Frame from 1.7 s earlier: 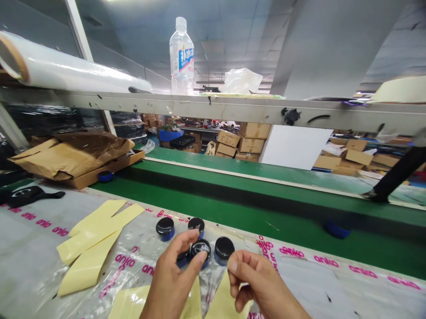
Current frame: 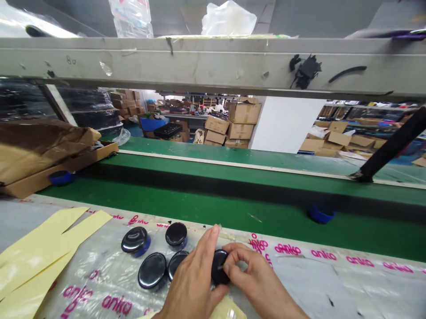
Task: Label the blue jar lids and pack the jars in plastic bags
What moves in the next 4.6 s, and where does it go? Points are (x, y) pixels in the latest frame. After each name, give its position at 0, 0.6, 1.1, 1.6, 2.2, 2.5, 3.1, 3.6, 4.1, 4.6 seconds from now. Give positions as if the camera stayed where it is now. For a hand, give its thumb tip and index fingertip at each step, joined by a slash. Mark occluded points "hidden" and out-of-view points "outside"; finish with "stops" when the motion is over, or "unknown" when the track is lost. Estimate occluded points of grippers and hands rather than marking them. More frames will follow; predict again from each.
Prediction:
blue jar with black lid: (220, 267) (220, 267) (221, 268) (215, 265) (224, 258) stops
blue jar with black lid: (177, 264) (177, 264) (177, 264) (177, 264) (177, 264) (177, 264) (177, 264) (181, 277) (182, 280) (181, 281)
left hand: (212, 282)/(217, 229) (214, 281)/(218, 231) (212, 280)/(217, 231) (186, 280)/(193, 220) (149, 275)/(158, 280) (145, 278)/(153, 290) (158, 293)/(157, 246) (179, 289)/(177, 241) (187, 285)/(176, 246) (187, 284)/(177, 248)
right hand: (230, 269)/(230, 276) (230, 271)/(227, 276) (224, 263)/(228, 261) (216, 281)/(209, 246) (158, 272)/(168, 258) (150, 275)/(162, 286) (182, 257)/(187, 269) (183, 266)/(186, 280) (188, 273)/(187, 285) (188, 271)/(188, 285)

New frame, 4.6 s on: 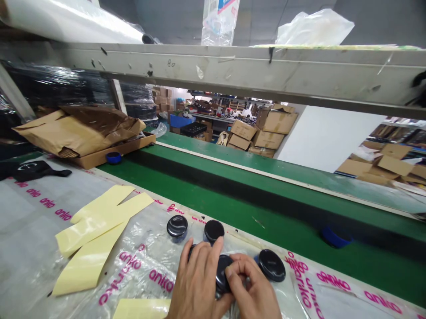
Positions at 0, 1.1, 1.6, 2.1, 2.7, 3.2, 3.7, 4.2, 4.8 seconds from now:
blue jar with black lid: (224, 274) (225, 274) (244, 260) (239, 261) (234, 262) stops
blue jar with black lid: (214, 232) (214, 232) (214, 232) (214, 232) (214, 232) (215, 233) (210, 220) stops
left hand: (227, 279)/(223, 241) (213, 282)/(222, 241) (207, 245)/(211, 256) (208, 245)/(210, 259) (199, 235)/(194, 212) (206, 245)/(214, 208) (211, 223)/(203, 194) (211, 223)/(201, 196) (209, 223)/(203, 198)
right hand: (231, 266)/(229, 280) (224, 287)/(226, 254) (230, 253)/(230, 239) (214, 242)/(216, 256) (233, 226)/(229, 227) (223, 222)/(221, 234) (218, 213)/(215, 227) (215, 215)/(210, 223) (214, 219)/(212, 225)

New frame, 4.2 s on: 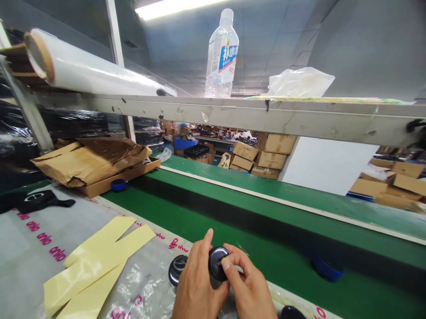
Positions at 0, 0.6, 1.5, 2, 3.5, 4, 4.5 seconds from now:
blue jar with black lid: (219, 264) (219, 266) (223, 273) (219, 284) stops
left hand: (221, 267)/(209, 231) (218, 267)/(211, 235) (220, 288)/(216, 238) (217, 300)/(222, 281) outside/(194, 302) outside/(200, 290) outside/(191, 284)
right hand: (225, 259)/(220, 268) (224, 262)/(222, 269) (239, 250)/(234, 252) (226, 269)/(218, 267) outside outside unknown

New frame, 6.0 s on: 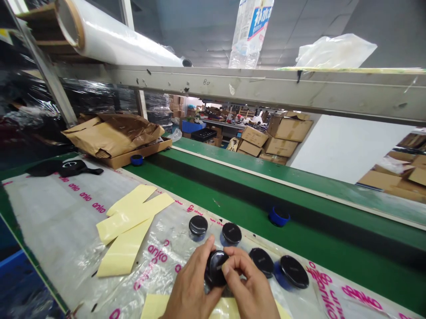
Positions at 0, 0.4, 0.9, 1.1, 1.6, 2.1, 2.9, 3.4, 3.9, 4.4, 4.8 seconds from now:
blue jar with black lid: (198, 228) (198, 228) (198, 228) (198, 228) (198, 228) (198, 228) (198, 228) (198, 228) (196, 230) (196, 235) (192, 237)
left hand: (213, 277)/(210, 238) (214, 279)/(211, 239) (214, 280)/(211, 240) (214, 277)/(212, 240) (212, 267)/(214, 247) (208, 259)/(215, 268) (201, 257)/(211, 260) (193, 242)/(191, 217) (197, 238)/(196, 205) (203, 238)/(194, 209) (189, 256)/(193, 216)
right hand: (225, 262)/(224, 276) (225, 263)/(223, 276) (223, 264)/(222, 277) (220, 262)/(224, 272) (229, 249)/(229, 244) (208, 255)/(210, 256) (206, 253)/(208, 271) (214, 238)/(215, 254) (216, 226)/(216, 241) (212, 226)/(212, 242) (213, 229)/(212, 245)

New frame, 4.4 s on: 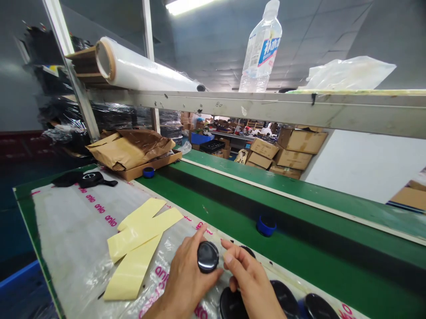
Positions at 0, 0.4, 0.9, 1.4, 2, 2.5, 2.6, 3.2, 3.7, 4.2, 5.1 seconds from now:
blue jar with black lid: (207, 257) (203, 259) (206, 263) (212, 260) (211, 263) (212, 264) (212, 264) (211, 265) (211, 265) (210, 263) (220, 266)
left hand: (214, 261)/(205, 226) (199, 282)/(204, 234) (205, 279)/(204, 232) (213, 264)/(204, 229) (212, 267)/(204, 233) (214, 268)/(206, 235) (214, 268)/(205, 235) (213, 270)/(205, 236) (212, 270)/(203, 237) (215, 283)/(204, 231) (220, 255)/(226, 272)
right hand: (225, 250)/(225, 268) (227, 253)/(226, 271) (225, 255)/(226, 275) (221, 256)/(220, 271) (219, 258)/(217, 270) (220, 258)/(217, 270) (220, 259)/(217, 269) (219, 260)/(217, 269) (221, 256)/(220, 260) (234, 243)/(229, 246) (222, 253)/(224, 264)

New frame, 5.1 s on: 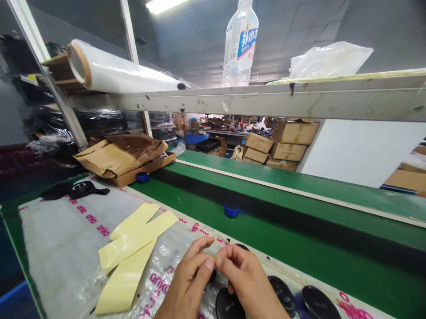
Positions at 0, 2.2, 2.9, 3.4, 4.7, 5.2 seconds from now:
left hand: (212, 258)/(220, 275) outside outside outside outside outside
right hand: (214, 256)/(218, 267) outside outside outside outside outside

